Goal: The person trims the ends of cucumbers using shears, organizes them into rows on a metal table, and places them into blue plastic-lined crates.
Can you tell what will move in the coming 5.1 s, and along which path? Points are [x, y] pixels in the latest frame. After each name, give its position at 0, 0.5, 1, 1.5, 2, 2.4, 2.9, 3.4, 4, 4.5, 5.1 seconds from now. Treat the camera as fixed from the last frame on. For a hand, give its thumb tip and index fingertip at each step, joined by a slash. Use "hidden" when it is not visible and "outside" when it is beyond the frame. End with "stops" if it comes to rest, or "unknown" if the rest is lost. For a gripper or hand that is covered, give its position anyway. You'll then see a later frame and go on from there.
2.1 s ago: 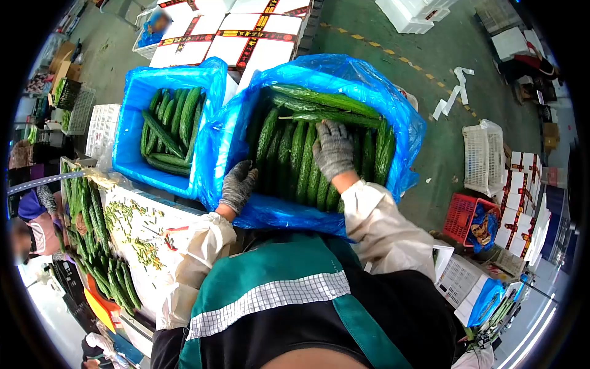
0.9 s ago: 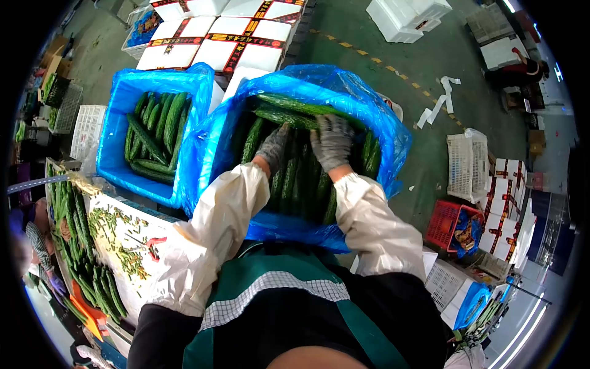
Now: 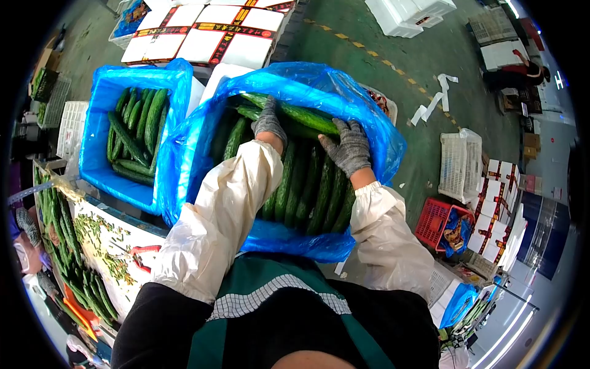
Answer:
large light-green cucumber: [295, 113] [288, 113] [309, 112] [282, 116] [277, 152] [260, 253] hidden [95, 368] [95, 344] [89, 336] [88, 329]
slim green cucumber: hidden hidden hidden [294, 122] [298, 149] [323, 193] [158, 254] [113, 298] [109, 291] [102, 288] [104, 278]
dark curved cucumber: hidden hidden hidden hidden [269, 172] [280, 185] [121, 241] [104, 299] [107, 307] [109, 298] [106, 295]
straight green cucumber: [288, 125] [284, 126] [283, 133] [265, 133] [261, 140] [290, 139] [97, 226] [89, 297] [90, 305] [93, 293] [91, 291]
left hand: [267, 100]/[268, 109] [265, 100]/[269, 110] [260, 100]/[280, 101] [257, 111]/[272, 110] [265, 141]/[282, 140] [282, 176]/[313, 172] [127, 263]/[145, 222] [110, 305]/[107, 278] [104, 309]/[101, 290] [106, 300]/[105, 281] [105, 298]/[105, 279]
right hand: [323, 138]/[339, 115] [306, 122]/[337, 110] [292, 128]/[321, 109] [279, 156]/[310, 138] [282, 207]/[318, 176] [289, 245]/[337, 218] [196, 295]/[194, 272] [157, 327]/[129, 306] [126, 308]/[123, 289] [115, 304]/[115, 291] [109, 287]/[113, 278]

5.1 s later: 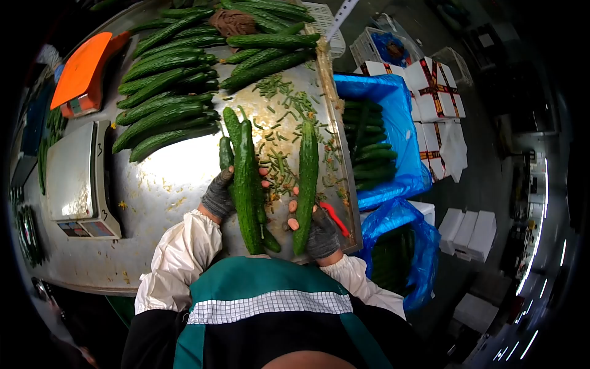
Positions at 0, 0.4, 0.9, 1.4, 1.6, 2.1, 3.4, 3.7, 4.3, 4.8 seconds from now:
large light-green cucumber: [246, 186] [244, 187] [248, 185] [247, 183] [249, 184] [249, 179] [252, 184] [255, 193] [284, 207] [280, 200]
slim green cucumber: [307, 184] [377, 188] [383, 183] [369, 145] [378, 139] [380, 137] hidden [370, 151] stops
dark curved cucumber: [228, 164] [230, 159] [235, 155] [235, 155] [235, 155] [236, 155] [236, 161] [238, 178] [248, 199] [239, 196]
straight green cucumber: [235, 138] [256, 181] [260, 188] [262, 185] [262, 184] [262, 177] [246, 141] [244, 144] [259, 162] [254, 161]
left hand: [230, 167]/[257, 160] [232, 168]/[259, 156] [236, 166]/[260, 156] [237, 166]/[259, 156] [239, 167]/[261, 156] [241, 167]/[261, 157] [240, 170]/[261, 158] [242, 167]/[263, 161] [249, 161]/[262, 157] [244, 163]/[252, 161]
right hand: [320, 206]/[295, 189] [386, 195]/[372, 183] [388, 180]/[382, 179] [366, 142]/[364, 145] [363, 143]/[375, 141] [354, 134]/[359, 136] [372, 133]/[367, 129] [296, 222]/[299, 198] [291, 234]/[281, 211] [279, 223]/[289, 201]

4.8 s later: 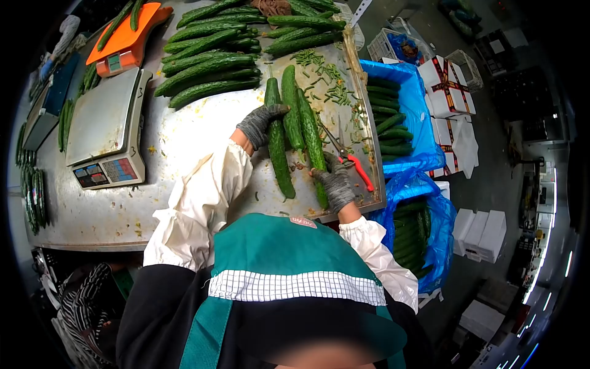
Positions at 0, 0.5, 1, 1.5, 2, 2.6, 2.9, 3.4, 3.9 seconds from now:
large light-green cucumber: [313, 148] [304, 157] stops
dark curved cucumber: [276, 140] [279, 135] [259, 98] [240, 122] [245, 124] [272, 127] [293, 131] [299, 136] [296, 137]
straight green cucumber: [292, 109] [299, 113] [285, 128] [254, 132] [262, 130] [282, 145] [290, 152] [292, 157] [290, 158]
red-handled shears: [343, 153] [343, 153] [343, 153] [343, 153] [345, 156] [360, 160] [355, 180] [350, 179] [350, 178]
left hand: [285, 107]/[290, 110] [293, 101]/[293, 104] [284, 110]/[287, 97] [265, 108]/[268, 112] [272, 105]/[276, 109] [293, 134]/[289, 128] [303, 150]/[301, 136] [308, 158]/[306, 140] [303, 158]/[303, 141]
right hand: [311, 169]/[319, 153] [299, 142]/[309, 117] [324, 86]/[314, 98] [333, 137]/[347, 125] [336, 182]/[351, 164] [362, 183]/[365, 167] [361, 208]/[359, 185] [357, 206]/[356, 186] [356, 205]/[356, 185]

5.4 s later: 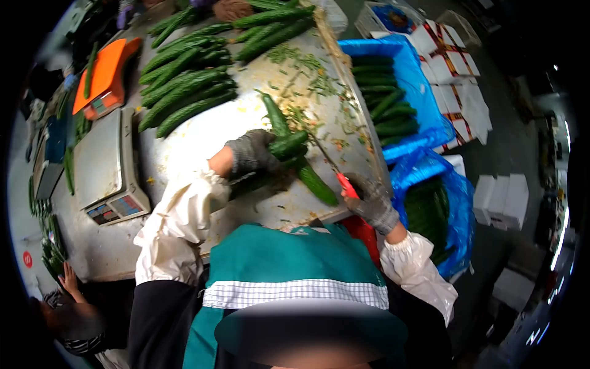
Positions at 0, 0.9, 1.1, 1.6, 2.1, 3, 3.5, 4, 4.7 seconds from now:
large light-green cucumber: [297, 161] [297, 161] [297, 161] [297, 161] [296, 157] [277, 137] [263, 112] [200, 31] hidden
dark curved cucumber: [267, 155] [147, 33] [161, 36] [181, 39] [181, 39] [181, 39] [181, 39] hidden hidden
straight green cucumber: [265, 172] [184, 31] [193, 29] [184, 51] [184, 51] [184, 51] [184, 51] hidden hidden
red-handled shears: [336, 172] [355, 172] [355, 170] [345, 164] [345, 163] [348, 151] [342, 149] [327, 156] [328, 154]
left hand: [280, 170]/[281, 154] [191, 26]/[193, 21] [191, 32]/[197, 24] [214, 25]/[203, 12] [302, 131]/[269, 118] [269, 148]/[291, 110] [241, 116]/[267, 90] [197, 30]/[205, 20] [228, 9]/outside
right hand: [347, 197]/[345, 175] [352, 198]/[355, 179] [351, 192]/[355, 177] [343, 187]/[347, 169] [343, 188]/[347, 167] [353, 182]/[354, 156] [347, 173]/[345, 156] [331, 180]/[333, 160] [320, 180]/[338, 156]

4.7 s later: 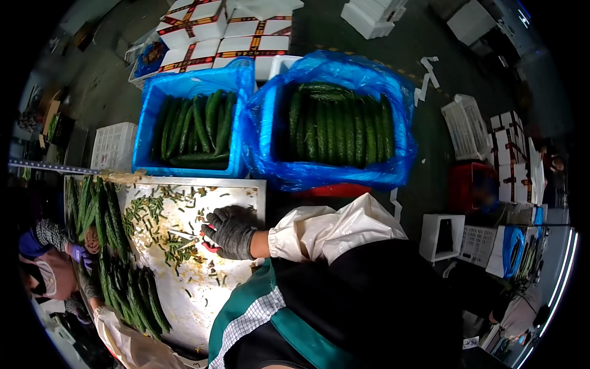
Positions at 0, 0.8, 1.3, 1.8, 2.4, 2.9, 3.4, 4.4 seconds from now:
short green cucumber: [330, 98] [330, 98] [325, 98] [334, 127] [314, 112] [204, 80] [196, 115] [200, 120]
left hand: [88, 253]/[80, 242] [301, 168]/[302, 148] [290, 177]/[285, 158] [329, 161]/[326, 146] [331, 134]/[314, 121] [230, 79]/[211, 71] [210, 108]/[198, 95] [339, 136]/[332, 126]
right hand: [221, 253]/[207, 226] [339, 104]/[338, 103] [328, 98]/[329, 90] [334, 120]/[325, 103] [314, 93]/[302, 84] [328, 68]/[321, 66] [368, 107]/[362, 105] [369, 90]/[373, 89]

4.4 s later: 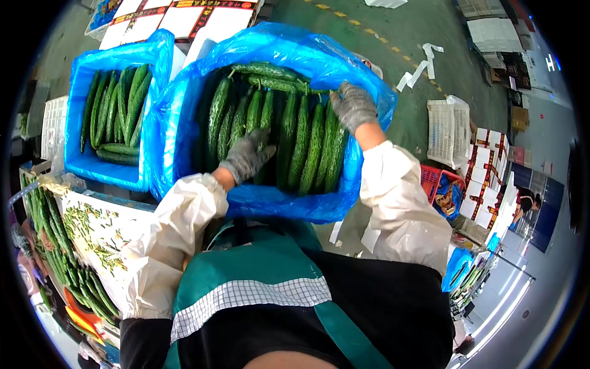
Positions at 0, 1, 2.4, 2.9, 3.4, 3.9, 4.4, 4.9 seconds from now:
bunch of dark cucumbers: [318, 146] [325, 146] [323, 148] [322, 149] [321, 146] [319, 150] [317, 155] [315, 161]
left hand: [271, 150]/[267, 131] [316, 91]/[310, 84] [321, 106]/[309, 91] [315, 103]/[307, 89] [307, 100]/[310, 88] [318, 110]/[324, 96] [325, 115]/[324, 108] [318, 115]/[316, 109]
right hand: [329, 92]/[338, 89] [326, 90]/[351, 89] [317, 93]/[335, 82] [328, 83]/[340, 78] [332, 89]/[331, 92] [333, 113]/[327, 102] [331, 116]/[334, 111] [326, 129]/[330, 119]

